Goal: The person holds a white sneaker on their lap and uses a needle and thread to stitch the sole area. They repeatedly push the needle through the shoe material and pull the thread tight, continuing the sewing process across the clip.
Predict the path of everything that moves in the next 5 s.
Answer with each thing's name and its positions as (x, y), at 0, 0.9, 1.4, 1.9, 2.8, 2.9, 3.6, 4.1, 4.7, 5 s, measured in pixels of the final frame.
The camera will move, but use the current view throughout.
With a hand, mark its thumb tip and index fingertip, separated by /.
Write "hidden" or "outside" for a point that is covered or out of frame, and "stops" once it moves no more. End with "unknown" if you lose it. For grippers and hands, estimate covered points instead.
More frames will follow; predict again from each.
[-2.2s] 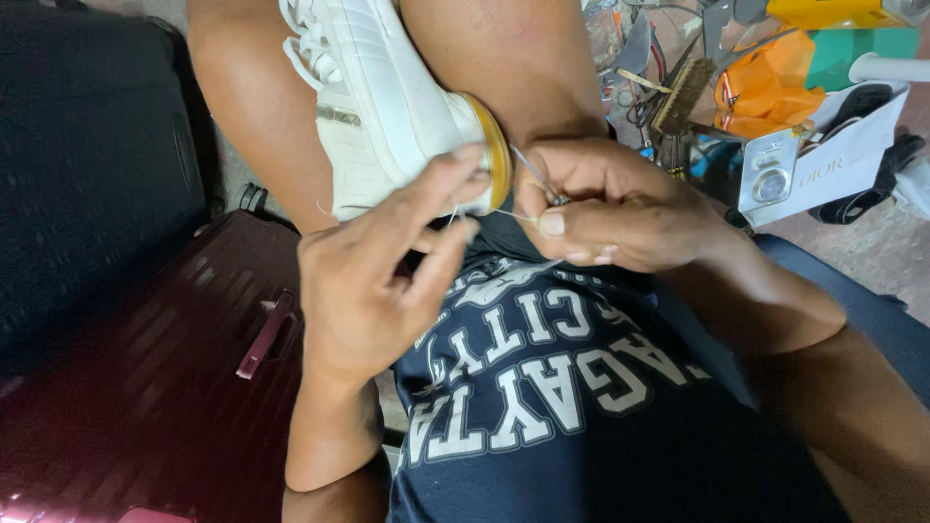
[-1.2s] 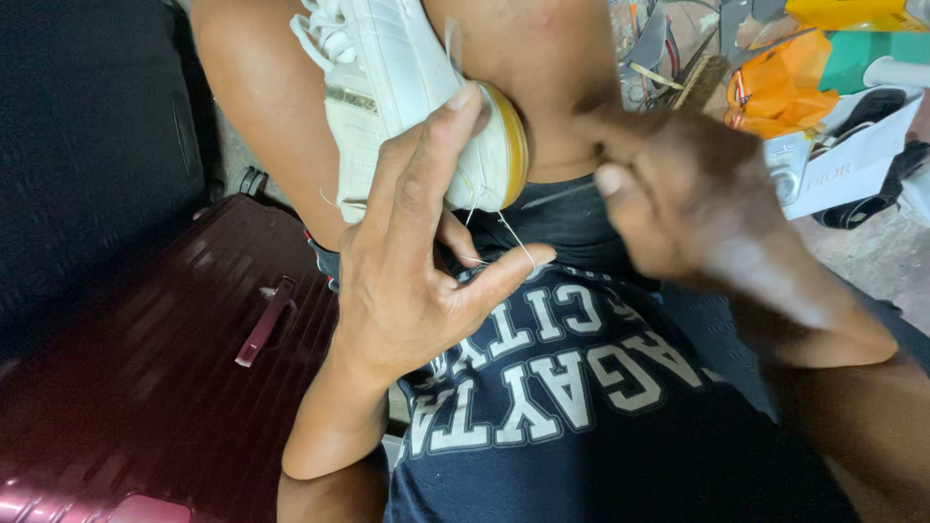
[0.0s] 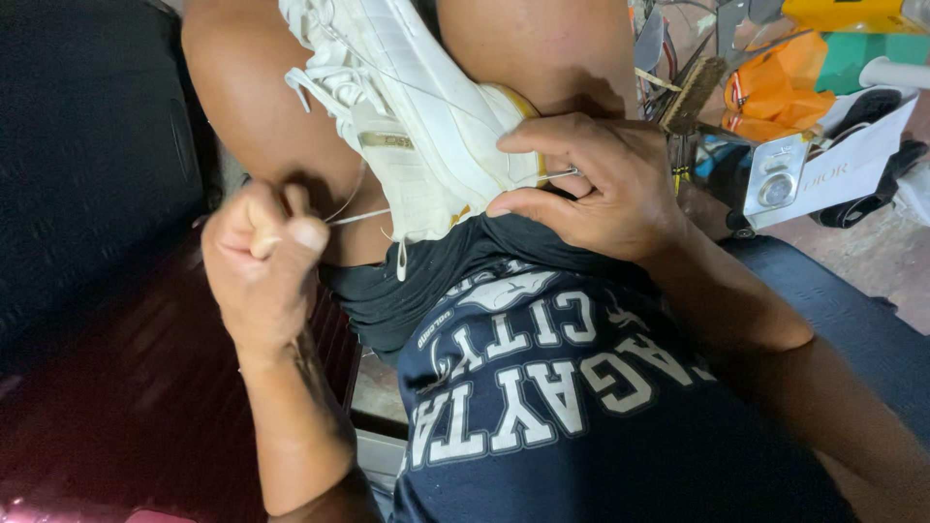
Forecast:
white sneaker with gum sole: (410, 105) (395, 91) (410, 99) (400, 105) (423, 113) (405, 103) (402, 111) (471, 173) (449, 135) (429, 136)
wooden-handled sewing awl: (574, 173) (579, 190) (456, 64) (578, 60) (641, 169) (627, 174) (665, 174) (713, 226) (631, 221) (640, 205)
white sewing thread: (356, 216) (261, 188) (282, 194) (267, 202) (383, 229) (356, 225) (566, 210) (316, 190) (279, 185) (287, 189)
left hand: (298, 218)/(265, 264) (435, 222)/(448, 171) (428, 231)/(437, 184) (421, 198)/(418, 184) (399, 243)/(370, 209) (337, 221)/(323, 238) (404, 231)/(363, 210) (477, 278)/(429, 291) (423, 228)/(408, 256) (360, 256)/(385, 269)
right hand: (492, 212)/(515, 142) (551, 258)/(543, 121) (454, 126)/(444, 75) (544, 123)/(557, 129) (587, 185)/(599, 171) (587, 203)/(595, 194) (628, 209)/(631, 193) (668, 267)/(685, 257) (579, 229)/(591, 230) (592, 211)/(603, 219)

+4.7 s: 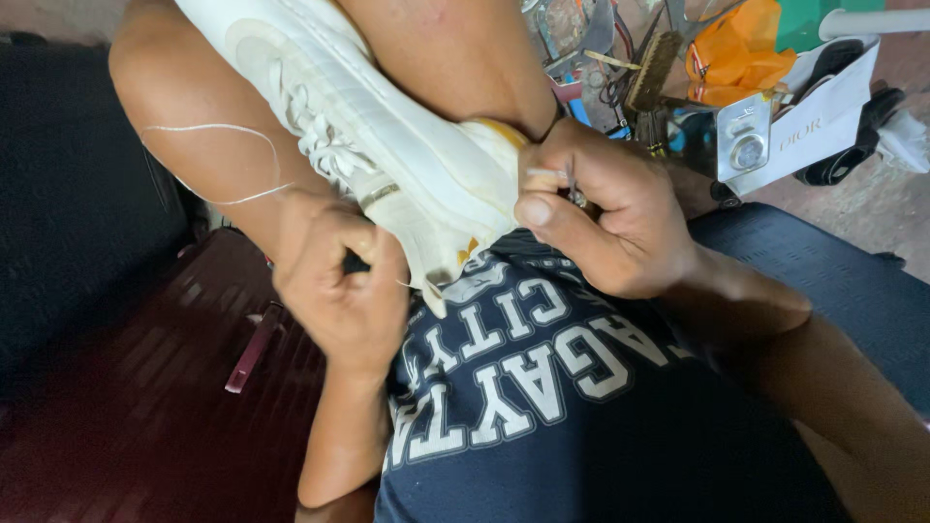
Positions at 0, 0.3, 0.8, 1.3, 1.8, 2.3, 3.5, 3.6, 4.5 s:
white sneaker with gum sole: (381, 131) (364, 133) (360, 131) (367, 123) (347, 131) (359, 123) (338, 94) stops
wooden-handled sewing awl: (575, 193) (582, 177) (576, 177) (563, 185) (488, 187) (508, 114) (472, 181) (470, 181) (466, 172)
white sewing thread: (240, 200) (244, 203) (243, 213) (232, 205) (204, 221) (216, 212) (237, 197) stops
left hand: (384, 226)/(371, 254) (312, 255)/(342, 266) (447, 234)/(440, 195) (445, 211)/(434, 212) (458, 226)/(433, 237) (424, 245)/(421, 194) (405, 211)/(387, 186) (406, 211)/(389, 186) (420, 200)/(406, 177)
right hand: (527, 208)/(540, 208) (538, 189)/(551, 195) (539, 191)/(544, 203) (506, 185)/(524, 197) (424, 184)/(459, 177) (450, 136)/(489, 153) (509, 188)/(479, 164) stops

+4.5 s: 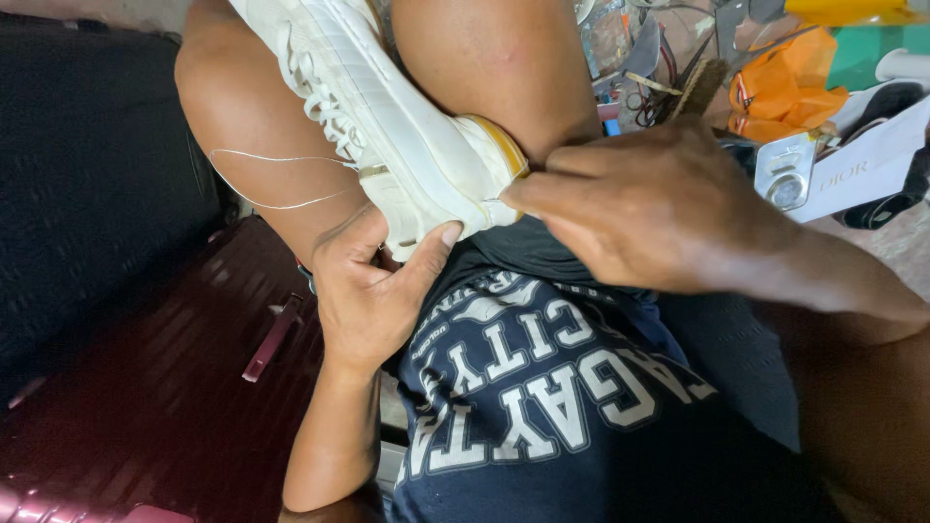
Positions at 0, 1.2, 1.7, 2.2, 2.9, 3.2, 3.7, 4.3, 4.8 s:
white sneaker with gum sole: (385, 113) (407, 130) (421, 130) (435, 134) (398, 129) (402, 129) (400, 128) (405, 142) (392, 127)
wooden-handled sewing awl: (501, 199) hidden (614, 178) (608, 186) (529, 207) (533, 209) (559, 198) (588, 186) (582, 196)
white sewing thread: (276, 205) (275, 220) (274, 239) (326, 327) (275, 220) (281, 215) (271, 222) (535, 210) (525, 233)
left hand: (454, 222)/(443, 199) (300, 267)/(311, 271) (443, 245)/(346, 173) (267, 362)/(284, 356) (434, 227)/(445, 225) (440, 228)/(444, 230) (437, 231)/(427, 242) (383, 247)/(381, 222) (511, 226)/(502, 217)
right hand: (536, 221)/(517, 194) (524, 207)/(545, 197) (575, 183)/(583, 166) (561, 191)/(576, 173) (533, 218)/(545, 203) (540, 210)/(556, 203) (551, 198)/(580, 180) (584, 205)/(659, 175) (552, 246)/(583, 193)

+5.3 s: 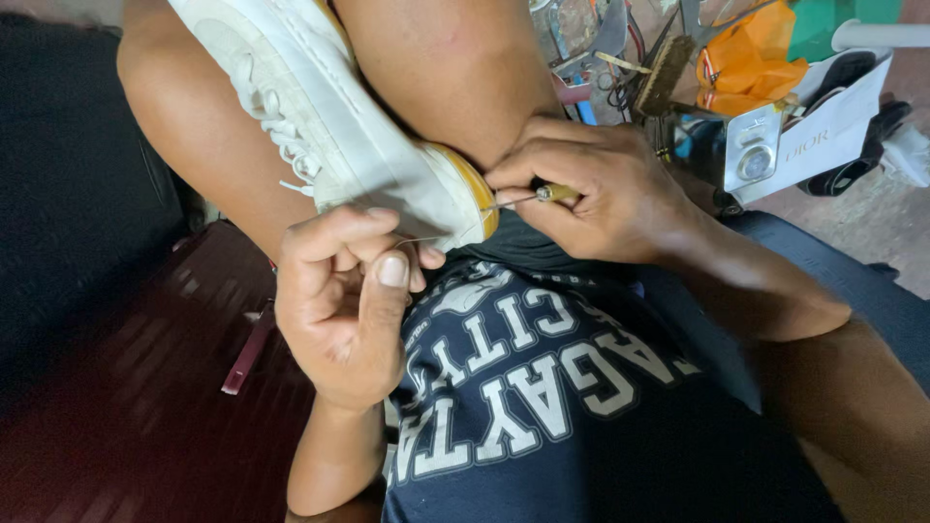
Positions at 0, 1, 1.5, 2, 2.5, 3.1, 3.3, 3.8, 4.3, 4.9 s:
white sneaker with gum sole: (341, 116) (354, 133) (350, 143) (370, 143) (379, 134) (402, 144) (414, 145) (381, 145) (376, 138) (372, 156)
wooden-handled sewing awl: (549, 193) (524, 236) (550, 226) (579, 214) (531, 192) (556, 189) (564, 196) (544, 195) (599, 187) (482, 134)
white sewing thread: (436, 235) (468, 242) (472, 256) (508, 227) (494, 208) (374, 263) (371, 281) (257, 239) (352, 263) (348, 274)
left hand: (395, 248)/(380, 227) (523, 275)/(461, 144) (526, 282)/(419, 134) (314, 227)/(318, 218) (404, 234)/(411, 205) (348, 228)/(345, 236) (381, 294)/(358, 281) (56, 255)/(14, 249) (378, 257)/(334, 284) (374, 261)/(326, 303)
right hand: (510, 194)/(493, 171) (499, 239)/(508, 230) (559, 187)/(532, 161) (535, 253)/(520, 192) (466, 235)/(475, 166) (488, 235)/(503, 174) (497, 230)/(510, 162) (469, 243)/(484, 181) (584, 229)/(546, 155) (443, 163)/(452, 160)

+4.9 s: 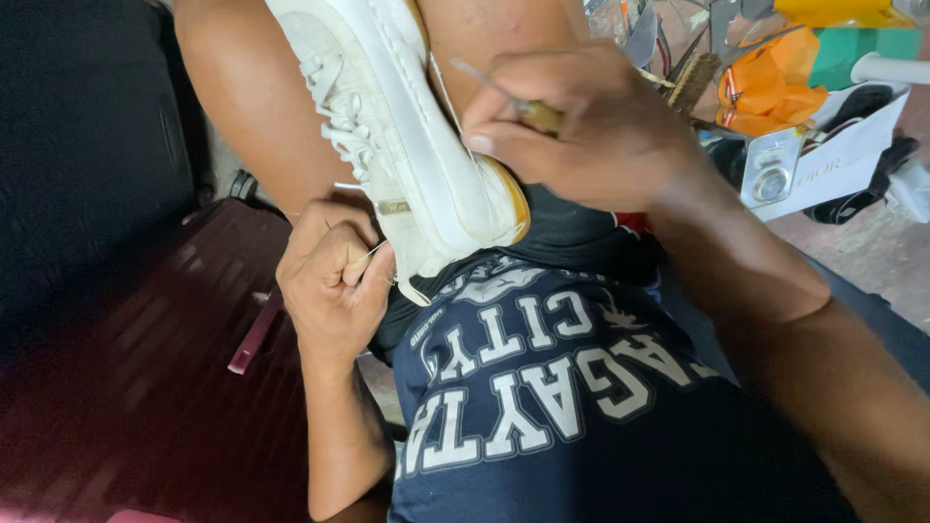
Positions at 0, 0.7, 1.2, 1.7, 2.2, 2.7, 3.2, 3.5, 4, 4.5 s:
white sneaker with gum sole: (404, 131) (402, 119) (409, 119) (403, 120) (409, 125) (423, 119) (417, 120) (427, 117) stops
wooden-handled sewing awl: (529, 112) (497, 126) (477, 135) (511, 141) (607, 139) (653, 144) (632, 185) (625, 189) (636, 162) (611, 182)
white sewing thread: (375, 250) (443, 73) (445, 84) (454, 109) (547, 185) (571, 203) (563, 198) (564, 206) (571, 201) (548, 222)
left hand: (398, 240)/(348, 279) (405, 228)/(379, 213) (409, 235)/(387, 200) (407, 238)/(390, 200) (419, 237)/(394, 208) (441, 232)/(414, 204) (453, 217)/(415, 240) (446, 208)/(418, 249) (403, 209)/(413, 227) (455, 220)/(439, 199)
right hand: (485, 139)/(493, 137) (503, 150)/(466, 115) (497, 122)/(496, 112) (535, 139)/(475, 90) (576, 180)/(583, 149) (615, 183)/(618, 200) (575, 206)/(606, 196) (604, 192)/(608, 202) (608, 176)/(593, 180) (586, 198)/(581, 204)

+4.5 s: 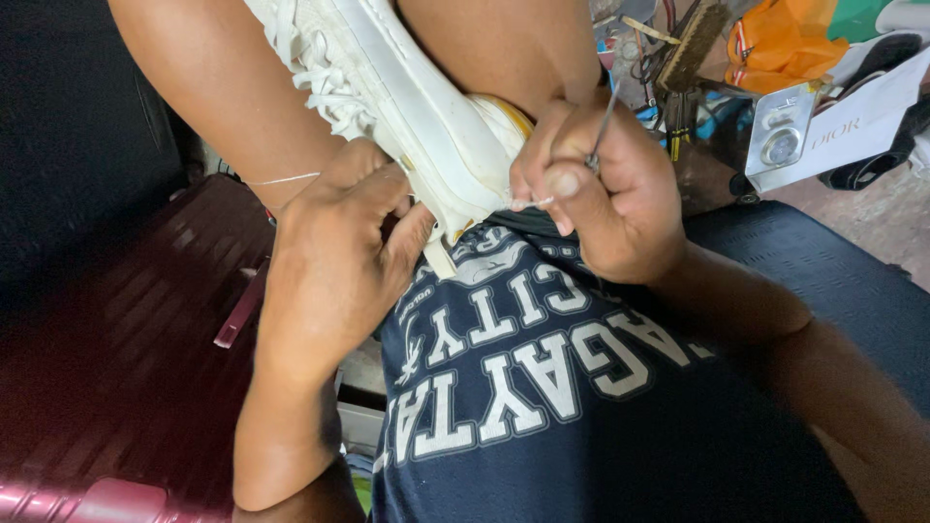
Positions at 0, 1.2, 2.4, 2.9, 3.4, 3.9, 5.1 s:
white sneaker with gum sole: (400, 99) (402, 86) (401, 76) (406, 76) (409, 88) (403, 102) (363, 76)
wooden-handled sewing awl: (593, 157) (584, 44) (518, 165) (510, 161) (557, 166) (606, 170) (534, 180)
white sewing thread: (530, 203) (518, 107) (329, 169) (329, 169) (309, 184) (339, 217) (304, 183)
left hand: (435, 204)/(416, 181) (478, 218)/(448, 145) (463, 188)/(455, 166) (472, 177)/(467, 163) (366, 194)/(379, 212) (366, 255)/(301, 196) (449, 209)/(458, 211)
right hand: (566, 174)/(563, 182) (561, 46)/(547, 76) (568, 200)/(528, 163) (538, 191)/(525, 170) (523, 170)/(543, 164) (556, 181)/(565, 167) (538, 189)/(548, 169)

